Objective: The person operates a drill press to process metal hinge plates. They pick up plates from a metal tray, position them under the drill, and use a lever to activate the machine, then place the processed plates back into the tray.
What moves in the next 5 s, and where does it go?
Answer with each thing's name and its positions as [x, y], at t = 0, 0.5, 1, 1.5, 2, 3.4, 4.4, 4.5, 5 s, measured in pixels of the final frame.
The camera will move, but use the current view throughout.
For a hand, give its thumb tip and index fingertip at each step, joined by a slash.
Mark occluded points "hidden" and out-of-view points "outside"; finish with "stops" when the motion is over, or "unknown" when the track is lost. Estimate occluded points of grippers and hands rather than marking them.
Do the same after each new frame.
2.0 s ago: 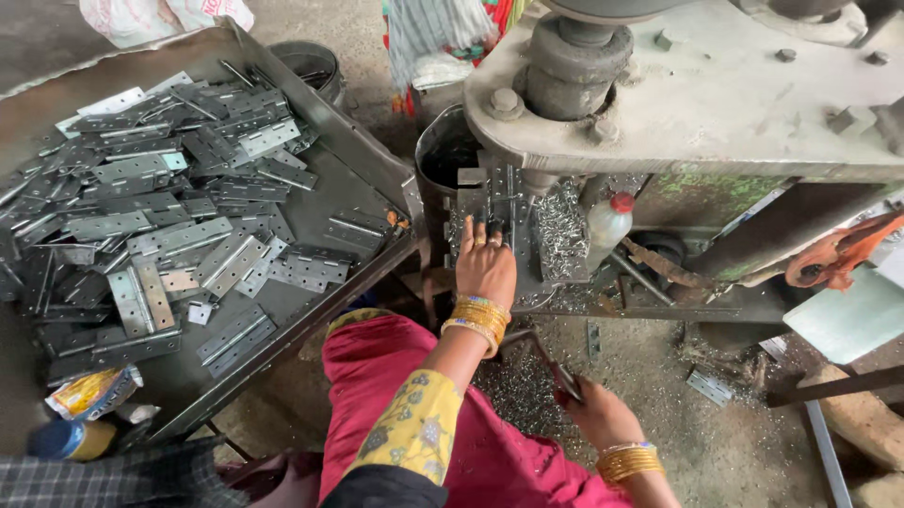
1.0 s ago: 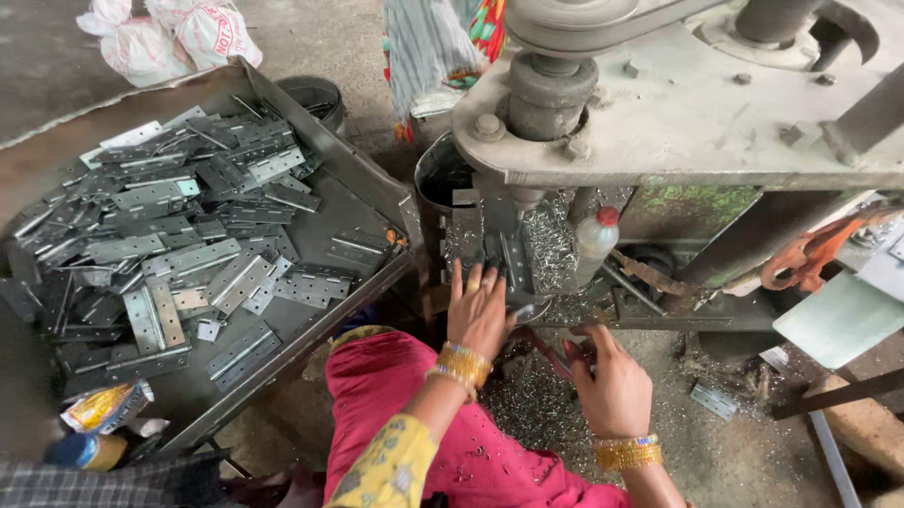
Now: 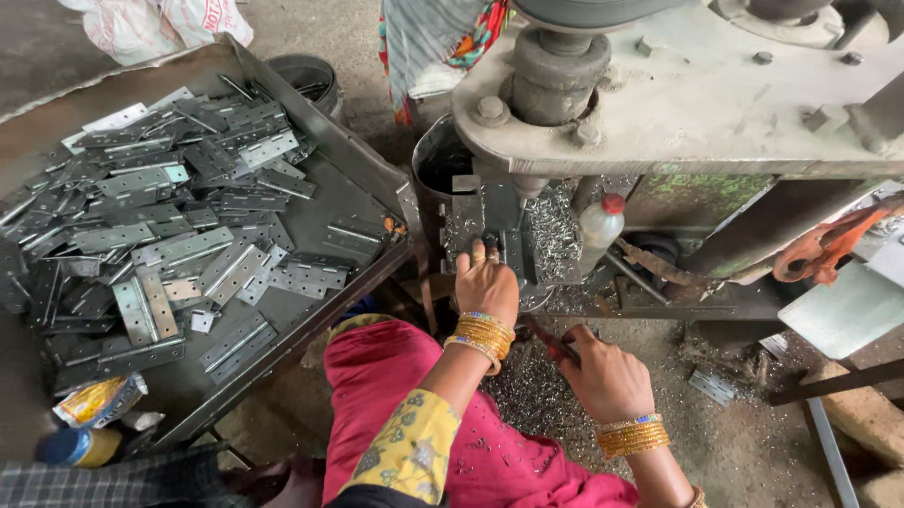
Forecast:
drill press lever: [548, 339] [546, 371] [546, 375] [549, 363] [550, 354] [548, 333] [551, 331] [554, 330] [549, 325]
metal hinge plate: [497, 251] [498, 255] [500, 261] [503, 244] [505, 224] [494, 216] stops
metal hinge plate: [312, 275] [312, 275] [312, 275] [312, 275] [312, 275] [312, 275] [310, 255] [308, 261] [326, 255]
left hand: [502, 284]/[497, 281] [495, 284]/[496, 279] [498, 284]/[497, 281] [498, 287]/[499, 284] [500, 265]/[500, 262] [363, 266]/[357, 248] [330, 248]/[309, 235] [324, 249]/[302, 242] [314, 258]/[316, 243]
right hand: [562, 358]/[573, 341] [553, 394]/[569, 393] [553, 393]/[568, 391] [558, 392]/[573, 392] [558, 385]/[570, 390] [592, 369]/[597, 350] [592, 331]/[604, 336] [595, 333]/[607, 337] [585, 322]/[598, 330]

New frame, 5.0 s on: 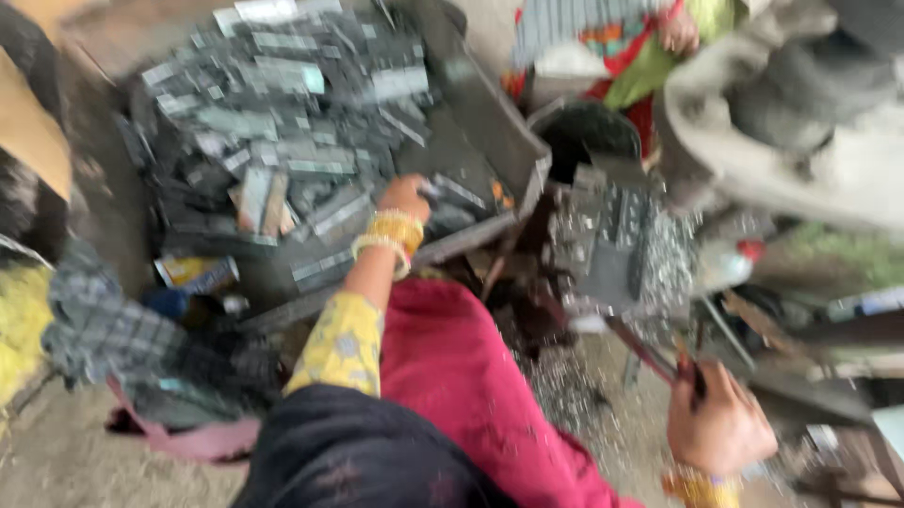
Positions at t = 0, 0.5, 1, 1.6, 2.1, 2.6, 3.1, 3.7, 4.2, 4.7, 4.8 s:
drill press lever: [643, 350] [639, 360] [634, 368] [603, 393] [606, 374] [597, 396] [603, 387] [635, 368] [631, 359] [609, 384] [599, 389]
metal hinge plate: [621, 219] [621, 219] [621, 219] [635, 207] [639, 190] [632, 197] hidden hidden hidden hidden hidden
metal hinge plate: [431, 205] [431, 216] [603, 285] [608, 261] [616, 240] [615, 234] [621, 218] [631, 256] [609, 277] [617, 254] [616, 254]
left hand: [421, 204]/[427, 191] [433, 218]/[433, 200] [599, 311]/[595, 307] [597, 286]/[593, 279] [601, 277]/[595, 277] [606, 262]/[601, 254] [612, 247]/[609, 237] [632, 290]/[632, 273] [589, 295]/[592, 288] [599, 282]/[596, 276] [598, 285]/[597, 277]
right hand: [687, 362]/[696, 375] [680, 373]/[686, 377] [654, 393]/[671, 398] [606, 418]/[619, 429] [605, 418]/[613, 429] [602, 418]/[606, 423] [593, 418]/[605, 426] [659, 381]/[677, 371] [653, 382]/[669, 372] [615, 414]/[629, 413] [599, 424]/[615, 427]

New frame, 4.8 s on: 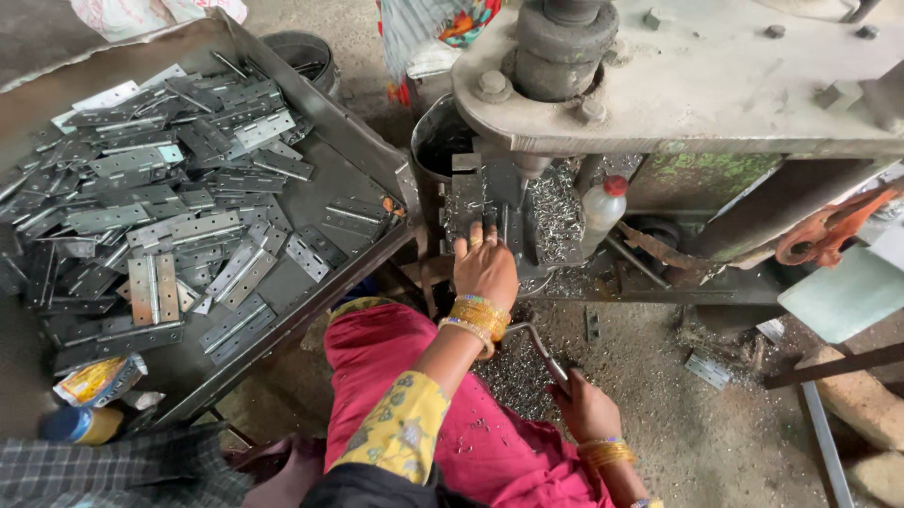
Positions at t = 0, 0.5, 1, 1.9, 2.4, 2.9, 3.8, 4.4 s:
drill press lever: [544, 353] [548, 360] [545, 350] [543, 349] [512, 322] [515, 316] [544, 344] [543, 346]
metal hinge plate: [503, 229] [508, 225] [506, 202] [497, 197] [499, 223] [499, 223] [511, 192] [508, 179]
metal hinge plate: [314, 254] [314, 254] [314, 254] [314, 254] [287, 275] [282, 282] [509, 243] [506, 235]
left hand: [503, 260]/[502, 253] [499, 251]/[499, 247] [500, 246]/[500, 239] [502, 243]/[499, 217] [297, 285]/[272, 263] [273, 285]/[268, 266] [506, 266]/[499, 249] [503, 268]/[493, 247]
right hand: [552, 385]/[568, 382] [549, 384]/[563, 381] [548, 387]/[564, 388] [550, 386]/[559, 388] [536, 324]/[562, 311] [536, 312]/[561, 309] [559, 368]/[573, 353] [549, 372]/[564, 373]

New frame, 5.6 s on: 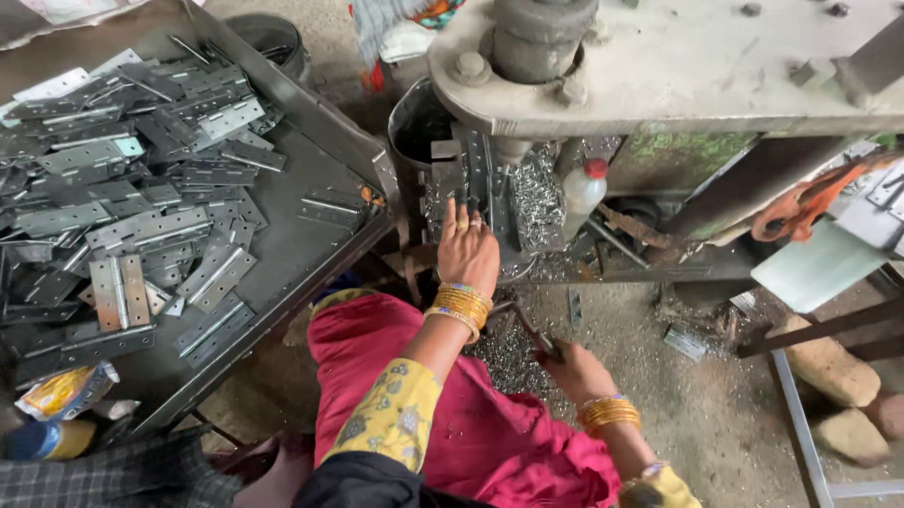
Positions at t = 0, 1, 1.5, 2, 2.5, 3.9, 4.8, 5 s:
drill press lever: [528, 329] [532, 357] [535, 328] [537, 325] [525, 355] [531, 349] [543, 304] [548, 310]
metal hinge plate: [486, 206] [477, 194] [503, 273] [480, 244] [484, 233] [479, 191] [494, 195] [494, 195]
metal hinge plate: [331, 209] [331, 209] [331, 209] [331, 209] [331, 209] [331, 209] [331, 209] [301, 259]
left hand: [484, 242]/[475, 230] [479, 221]/[472, 211] [502, 303]/[495, 279] [479, 273]/[481, 261] [486, 266]/[480, 252] [484, 236]/[475, 215] [317, 249]/[315, 235] [315, 268]/[301, 251]
right hand: [537, 364]/[549, 370] [531, 385]/[544, 384] [558, 336]/[574, 311] [567, 328]/[573, 312] [537, 386]/[552, 376] [540, 381]/[554, 375] [576, 294]/[590, 280] [579, 302]/[588, 285]

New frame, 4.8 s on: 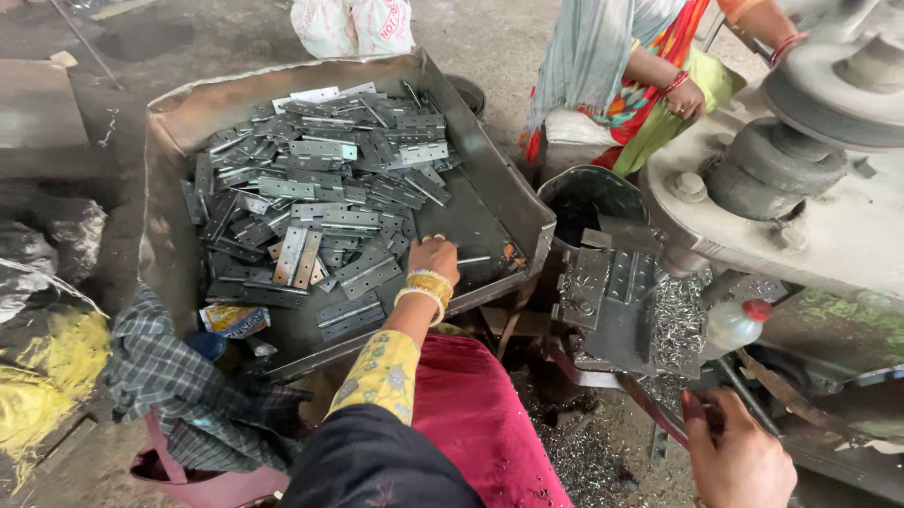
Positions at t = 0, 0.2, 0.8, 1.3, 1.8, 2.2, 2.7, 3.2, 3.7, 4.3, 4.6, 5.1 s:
drill press lever: [647, 402] [649, 411] [644, 415] [643, 416] [646, 415] [614, 443] [611, 450] [606, 445] [619, 437] [639, 414] [633, 407] [615, 443]
metal hinge plate: [630, 277] [630, 277] [630, 277] [630, 277] [630, 277] [633, 261] [634, 252] hidden hidden hidden hidden hidden
metal hinge plate: [472, 261] [456, 270] [460, 274] [507, 270] [615, 345] [617, 312] [617, 299] [617, 285] [625, 271] [615, 306] [609, 321] [609, 318]
left hand: [448, 269]/[450, 257] [442, 284]/[436, 266] [444, 284]/[437, 259] [494, 287]/[497, 271] [600, 379]/[599, 362] [603, 335]/[602, 328] [600, 329]/[597, 324] [599, 325]/[600, 314] [616, 316]/[610, 299] [624, 338]/[623, 331] [596, 349]/[598, 338] [595, 338]/[596, 329]
right hand: [687, 407]/[707, 400] [688, 416]/[702, 403] [679, 429]/[695, 423] [674, 424]/[691, 417] [668, 430]/[685, 425] [613, 476]/[628, 475] [607, 484]/[621, 482] [609, 484]/[621, 481] [625, 464]/[647, 457] [659, 427]/[678, 415] [649, 433]/[664, 419] [620, 470]/[634, 481]

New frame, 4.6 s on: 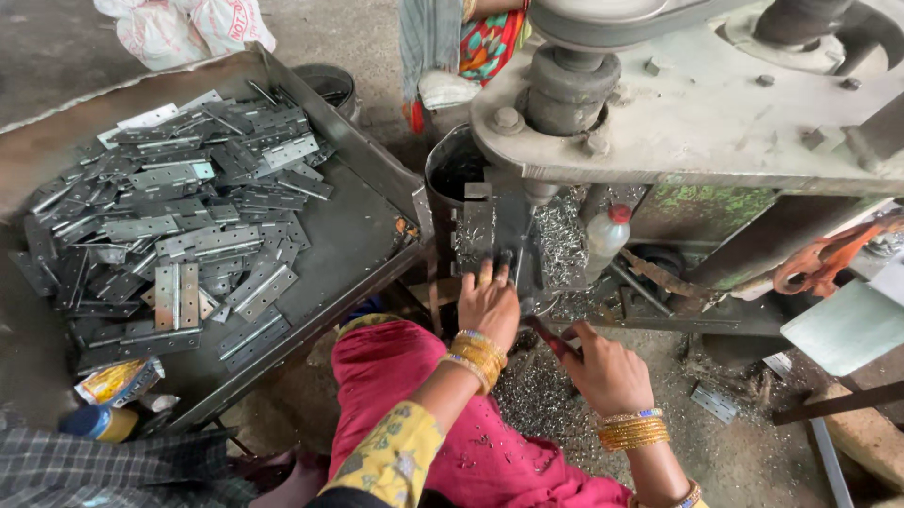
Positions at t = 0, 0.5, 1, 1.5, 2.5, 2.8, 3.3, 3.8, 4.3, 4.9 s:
drill press lever: [548, 336] [549, 371] [550, 359] [550, 357] [568, 347] [563, 322] [558, 336] [554, 339] [546, 373] [548, 373]
metal hinge plate: [508, 265] [508, 263] [508, 242] [510, 225] [512, 218] [512, 218] [512, 218] [512, 218] [507, 201] [507, 194]
metal hinge plate: [263, 289] [263, 289] [263, 289] [263, 289] [263, 289] [264, 279] [437, 247] [513, 270] [504, 248] [506, 242]
left hand: [505, 295]/[505, 284] [502, 285]/[502, 276] [501, 274]/[501, 274] [501, 270]/[500, 263] [397, 277]/[392, 256] [273, 294]/[245, 272] [427, 263]/[426, 242] [511, 290]/[508, 282] [509, 273]/[501, 265] [506, 272]/[503, 265]
right hand: [566, 354]/[576, 337] [558, 393]/[574, 398] [556, 391]/[572, 400] [559, 396]/[572, 397] [591, 376]/[598, 357] [598, 327]/[608, 325] [593, 354]/[599, 349] [577, 361]/[588, 358] [556, 403]/[565, 398] [559, 403]/[566, 399]

